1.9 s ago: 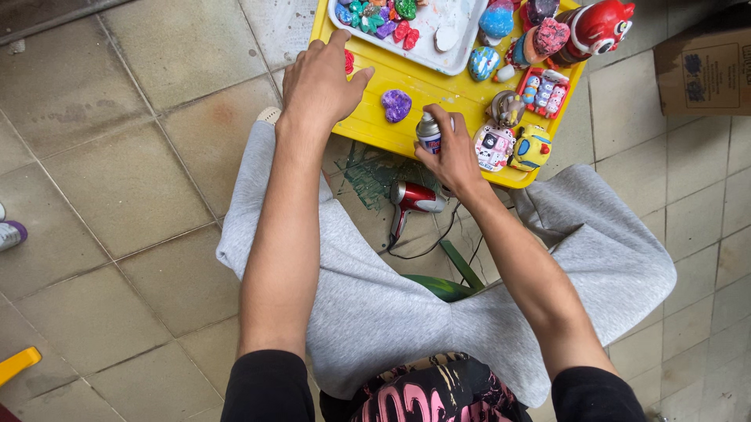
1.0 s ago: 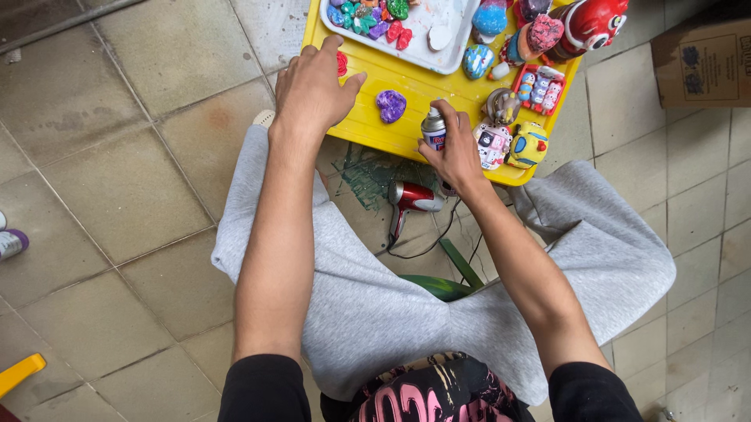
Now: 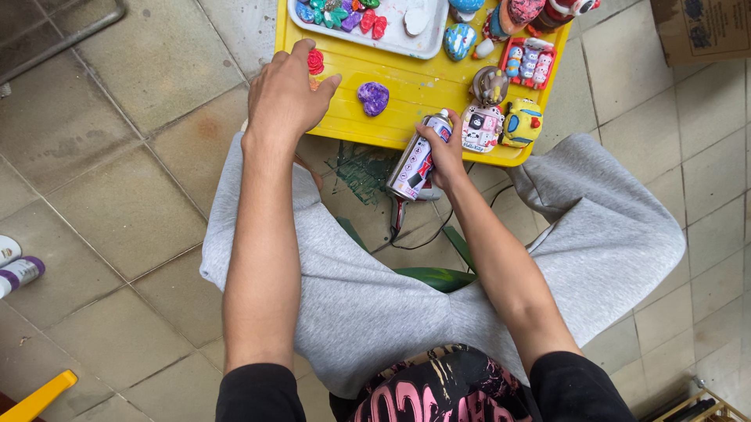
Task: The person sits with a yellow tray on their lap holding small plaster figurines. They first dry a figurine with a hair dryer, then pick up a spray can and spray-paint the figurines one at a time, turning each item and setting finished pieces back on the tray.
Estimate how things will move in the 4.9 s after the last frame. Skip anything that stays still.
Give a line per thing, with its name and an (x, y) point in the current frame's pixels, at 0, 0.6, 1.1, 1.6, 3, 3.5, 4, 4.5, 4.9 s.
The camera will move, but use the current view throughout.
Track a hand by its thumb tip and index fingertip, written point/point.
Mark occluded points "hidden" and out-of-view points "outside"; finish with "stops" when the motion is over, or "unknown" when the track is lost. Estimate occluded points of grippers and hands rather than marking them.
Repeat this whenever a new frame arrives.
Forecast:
aerosol spray can: (419, 157) (408, 173) (423, 153) (431, 148) (456, 164) (443, 168) (438, 134) (428, 113) (428, 94)
left hand: (335, 80)/(306, 41) (333, 81)/(305, 41) (335, 78)/(304, 37) (337, 75)/(306, 35) (336, 77)/(307, 35) (334, 71)/(304, 30) (332, 64)/(301, 23) (335, 53)/(301, 15) (342, 44)/(307, 5)
right hand: (418, 122)/(445, 102) (400, 143)/(430, 118) (415, 121)/(448, 95) (411, 136)/(432, 96) (434, 154)/(457, 116) (422, 162)/(438, 124) (406, 148)/(378, 119) (401, 141)/(360, 110) (405, 122)/(361, 85)

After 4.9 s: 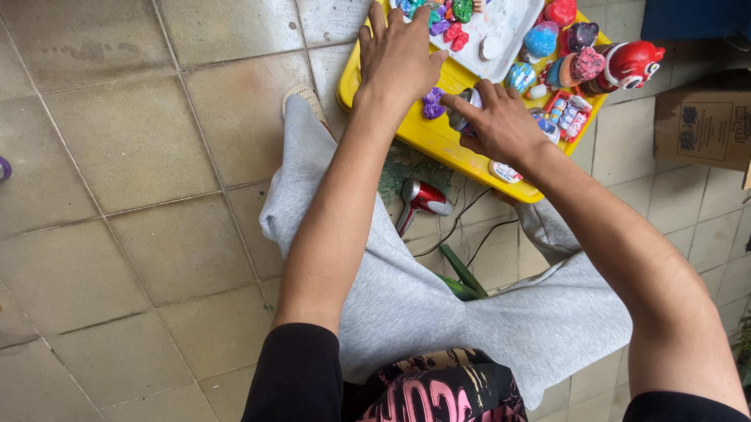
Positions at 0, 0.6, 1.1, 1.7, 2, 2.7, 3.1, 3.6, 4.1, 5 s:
aerosol spray can: (499, 122) (493, 121) (500, 138) (475, 166) (458, 183) (464, 179) (475, 164) (472, 156) (487, 157) (477, 95)
left hand: (440, 53)/(421, 8) (436, 58)/(419, 13) (432, 67)/(416, 21) (429, 77)/(413, 31) (427, 81)/(411, 36) (427, 83)/(411, 38) (427, 83)/(410, 38) (427, 83)/(412, 39) (423, 94)/(410, 50) (424, 89)/(406, 45)
right hand: (465, 141)/(442, 95) (470, 121)/(476, 65) (476, 124)/(502, 79) (468, 138)/(505, 112) (447, 160)/(479, 135) (436, 178)/(424, 153) (445, 162)/(419, 148) (449, 166)/(453, 132) (464, 157)/(501, 136) (450, 94)/(495, 64)

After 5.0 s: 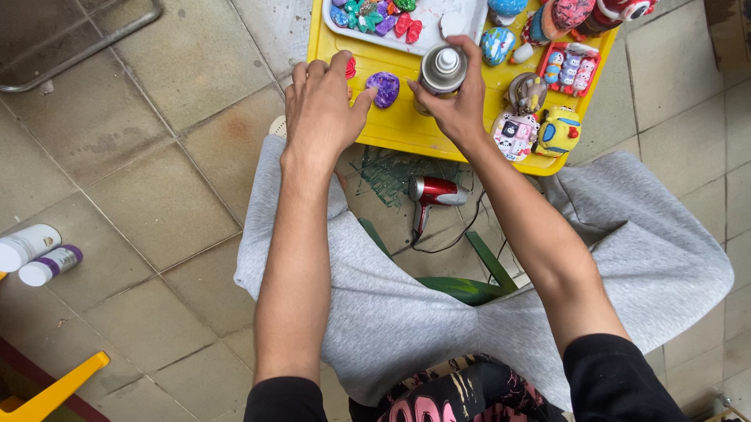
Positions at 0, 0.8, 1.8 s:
aerosol spray can: (439, 77) (404, 51) (464, 134)
purple heart figurine: (383, 89) (383, 89) (362, 63)
right hand: (410, 85)/(447, 39) (380, 72)/(417, 22) (448, 145)/(486, 99)

